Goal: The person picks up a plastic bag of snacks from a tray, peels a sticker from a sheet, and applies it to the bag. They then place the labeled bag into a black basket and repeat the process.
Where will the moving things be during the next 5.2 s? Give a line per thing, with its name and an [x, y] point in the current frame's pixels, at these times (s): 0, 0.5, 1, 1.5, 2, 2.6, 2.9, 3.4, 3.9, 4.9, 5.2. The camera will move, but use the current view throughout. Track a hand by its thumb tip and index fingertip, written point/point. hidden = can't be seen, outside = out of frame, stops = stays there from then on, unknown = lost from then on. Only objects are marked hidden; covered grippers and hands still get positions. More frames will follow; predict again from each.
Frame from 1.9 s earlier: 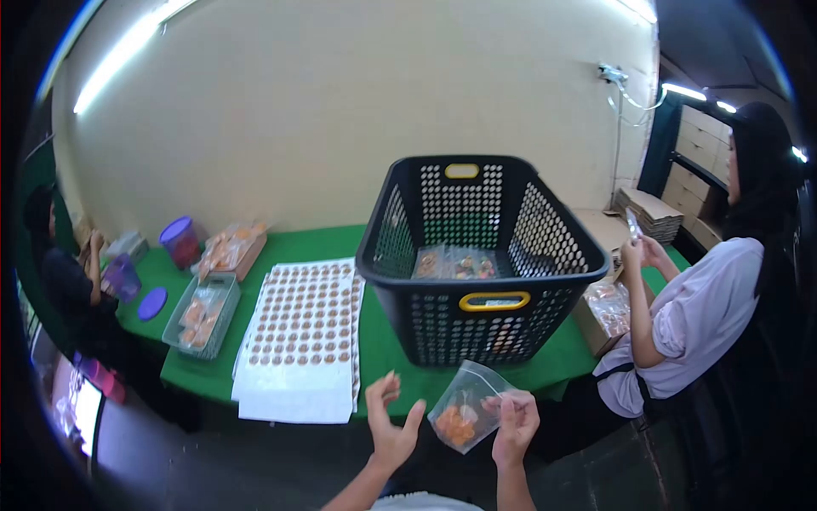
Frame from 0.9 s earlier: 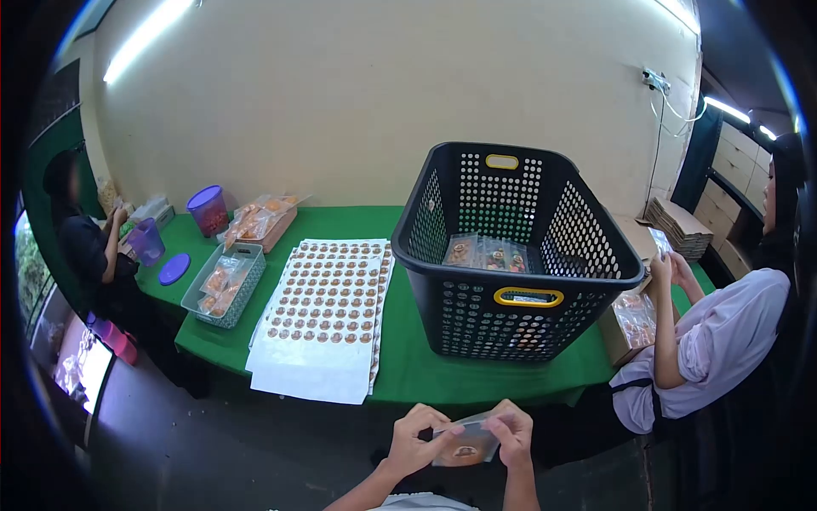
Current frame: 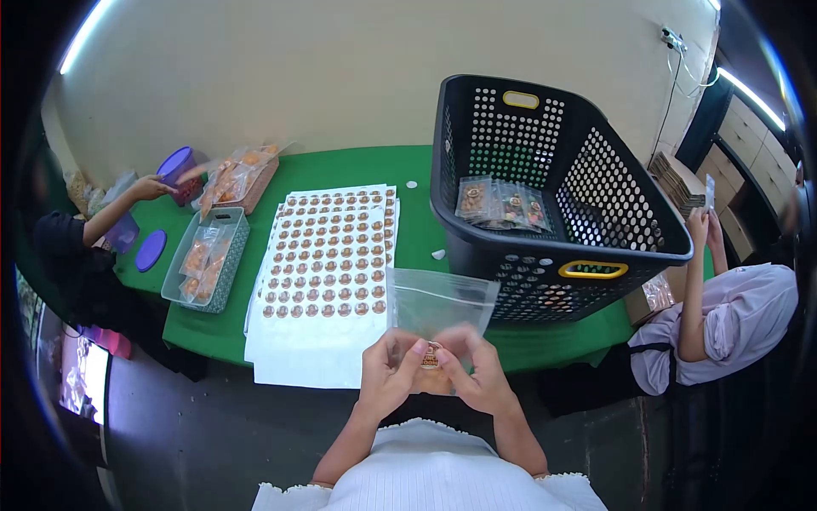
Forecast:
clear zip bag of orange snacks: [437, 332] [409, 359] [569, 286] [613, 176] [536, 212] hidden hidden hidden hidden hidden hidden
clear zip bag of orange snacks: [197, 255] [197, 255] [197, 255] [197, 255] [197, 255] [197, 255] [197, 255] [197, 255] [197, 255] [194, 242] [172, 230]
left hand: [421, 343]/[421, 345] [395, 328]/[397, 331] [455, 294]/[461, 256] [446, 273]/[425, 255] [400, 330]/[393, 327] [240, 469]/[247, 467] outside [144, 451]/[149, 453] [137, 334]/[140, 337] [187, 261]/[181, 242] [164, 242]/[174, 239]
right hand: [440, 353]/[439, 346] [426, 344]/[425, 333] [545, 318]/[576, 283] [627, 186]/[645, 166] [659, 302]/[651, 285] [352, 446]/[336, 440] [252, 450]/[244, 440] [194, 354]/[200, 342] [205, 316]/[217, 307] [242, 341]/[260, 345] [253, 311]/[259, 307]

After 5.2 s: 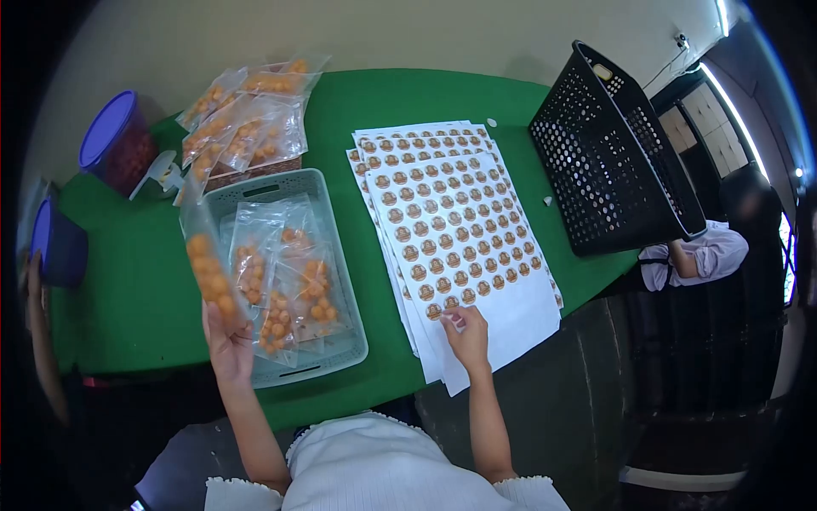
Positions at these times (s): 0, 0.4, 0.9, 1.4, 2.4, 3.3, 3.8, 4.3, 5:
clear zip bag of orange snacks: [211, 266] [257, 293] [295, 324] [350, 340] [415, 363] [553, 407] [595, 437] [587, 446] [572, 431]
round brown logo sticker: [433, 310] [431, 310] [432, 314] [450, 359] [421, 382] [559, 416] [598, 448] [590, 456] [576, 441]
left hand: [224, 307]/[220, 280] [236, 334]/[253, 303] [282, 360]/[279, 314] [361, 392]/[340, 343] [415, 388]/[397, 359] [554, 423]/[545, 410] [607, 429]/[603, 422] [609, 430]/[593, 438] [582, 419]/[578, 414]
right hand: [441, 324]/[445, 315] [435, 308]/[441, 307] [439, 309]/[443, 308] [461, 353]/[470, 347] [432, 379]/[453, 346] [558, 420]/[550, 405] [594, 449]/[596, 429] [609, 438]/[606, 431] [596, 420]/[593, 415]

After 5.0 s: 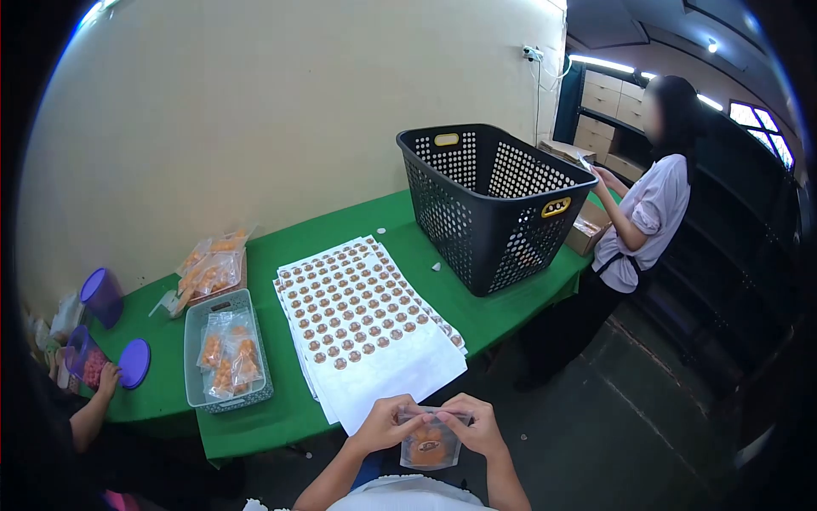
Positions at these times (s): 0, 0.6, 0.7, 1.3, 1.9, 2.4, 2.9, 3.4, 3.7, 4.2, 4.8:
clear zip bag of orange snacks: [430, 438] [444, 402] [458, 403] [526, 366] [575, 298] [597, 296] [607, 289] [608, 316] [598, 310] [545, 278] [544, 280]
round brown logo sticker: [429, 446] hidden hidden hidden hidden hidden hidden hidden hidden hidden [547, 284]
left hand: [427, 419]/[426, 416] [445, 395]/[442, 387] [455, 399]/[452, 394] [525, 359]/[520, 355] [572, 296]/[574, 293] [589, 289]/[587, 285] [621, 305]/[604, 290] [604, 308]/[602, 310] [594, 298]/[590, 302] [522, 271]/[520, 269] [538, 273]/[531, 270]
right hand: [442, 416]/[441, 413] [455, 390]/[458, 386] [468, 393]/[470, 389] [537, 365]/[541, 363] [582, 307]/[583, 308] [605, 305]/[608, 304] [628, 303]/[610, 316] [606, 309]/[606, 306] [595, 299]/[594, 295] [552, 269]/[551, 270] [551, 269]/[548, 266]

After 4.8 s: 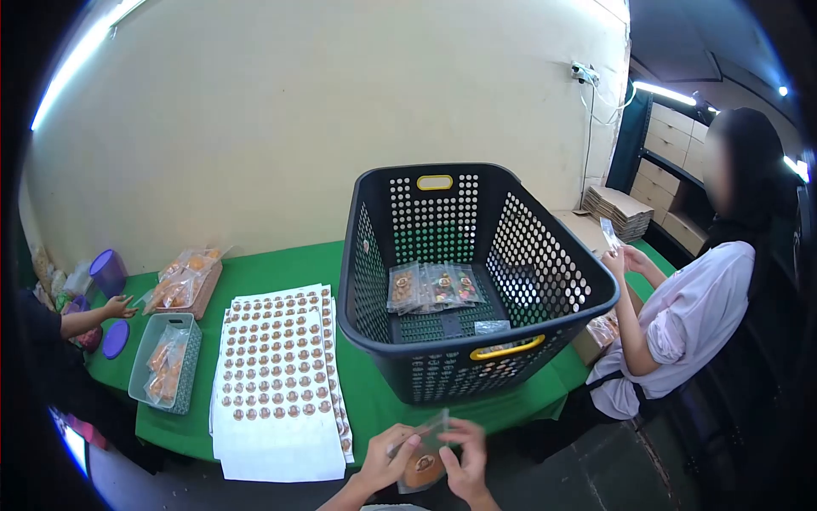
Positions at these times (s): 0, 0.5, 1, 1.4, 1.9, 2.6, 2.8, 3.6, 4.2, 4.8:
clear zip bag of orange snacks: [424, 457] [496, 489] [498, 510] [461, 491] [375, 467] [412, 431] [464, 426] [535, 409] [605, 243] hidden
round brown logo sticker: [424, 464] [493, 502] outside [454, 501] [373, 479] [413, 446] [464, 441] [546, 426] hidden hidden
left hand: [420, 443]/[422, 431] [492, 505]/[480, 490] outside [447, 494]/[446, 492] [377, 453]/[378, 455] [407, 447]/[402, 428] [457, 443]/[454, 427] [538, 445]/[526, 413] [478, 458]/[449, 432] outside
right hand: [441, 448]/[444, 439] [538, 457]/[520, 475] outside [458, 505]/[458, 498] [399, 461]/[399, 450] [419, 445]/[417, 426] [472, 451]/[463, 423] [561, 430]/[554, 407] [630, 313]/[615, 274] [410, 472]/[379, 401]

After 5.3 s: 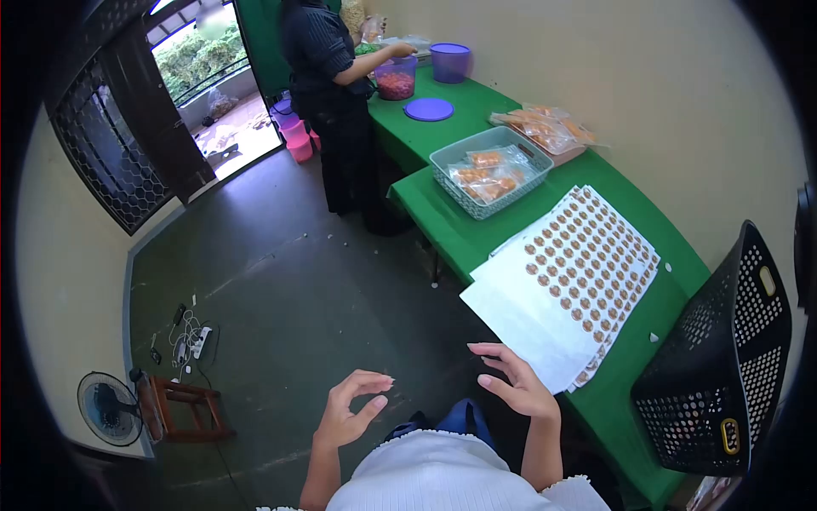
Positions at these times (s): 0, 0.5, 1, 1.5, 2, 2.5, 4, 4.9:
clear zip bag of orange snacks: [500, 184] [500, 184] [495, 180] [483, 159] [485, 159] [446, 137] [460, 148] [460, 162]
round brown logo sticker: hidden hidden hidden [536, 231] [536, 231] [533, 263] [453, 120] [450, 137]
left hand: [383, 397]/[385, 381] [359, 285]/[360, 276] [396, 182]/[396, 181] [456, 147]/[466, 165] [481, 153]/[492, 156] [439, 126]/[453, 136] [451, 136]/[462, 139] [451, 151]/[459, 152]
right hand: [482, 380]/[476, 351] [465, 235]/[471, 225] [465, 188]/[481, 192] [451, 172]/[471, 168] [513, 257]/[520, 256] [537, 274]/[538, 277] [463, 139]/[475, 145] [457, 144]/[464, 154]

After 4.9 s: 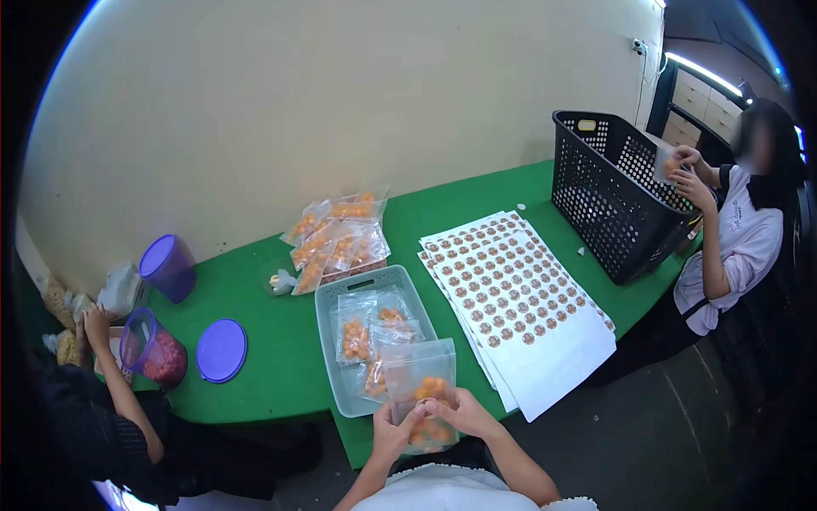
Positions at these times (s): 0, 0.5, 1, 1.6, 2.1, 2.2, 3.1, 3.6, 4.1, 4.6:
clear zip bag of orange snacks: [423, 396] [448, 403] [540, 449] [601, 496] [638, 485] [644, 474] [627, 352] [615, 298] [603, 298] [598, 334]
round brown logo sticker: [428, 409] [455, 416] [550, 464] outside [651, 496] [660, 482] [647, 353] [628, 296] [620, 299] hidden
left hand: [417, 405]/[410, 392] [441, 414]/[444, 410] [529, 458]/[526, 428] [600, 493]/[602, 472] [650, 467]/[643, 473] [655, 453]/[648, 457] [624, 330]/[623, 324] [601, 287]/[600, 288] [598, 297]/[592, 293] [616, 332]/[582, 351]
right hand: [429, 398]/[421, 389] [455, 416]/[451, 398] [541, 457]/[537, 444] [597, 503]/[597, 491] [657, 472]/[653, 461] [666, 452]/[660, 449] [629, 319]/[624, 319] [619, 277]/[612, 279] [604, 286]/[601, 288] [602, 326]/[594, 328]

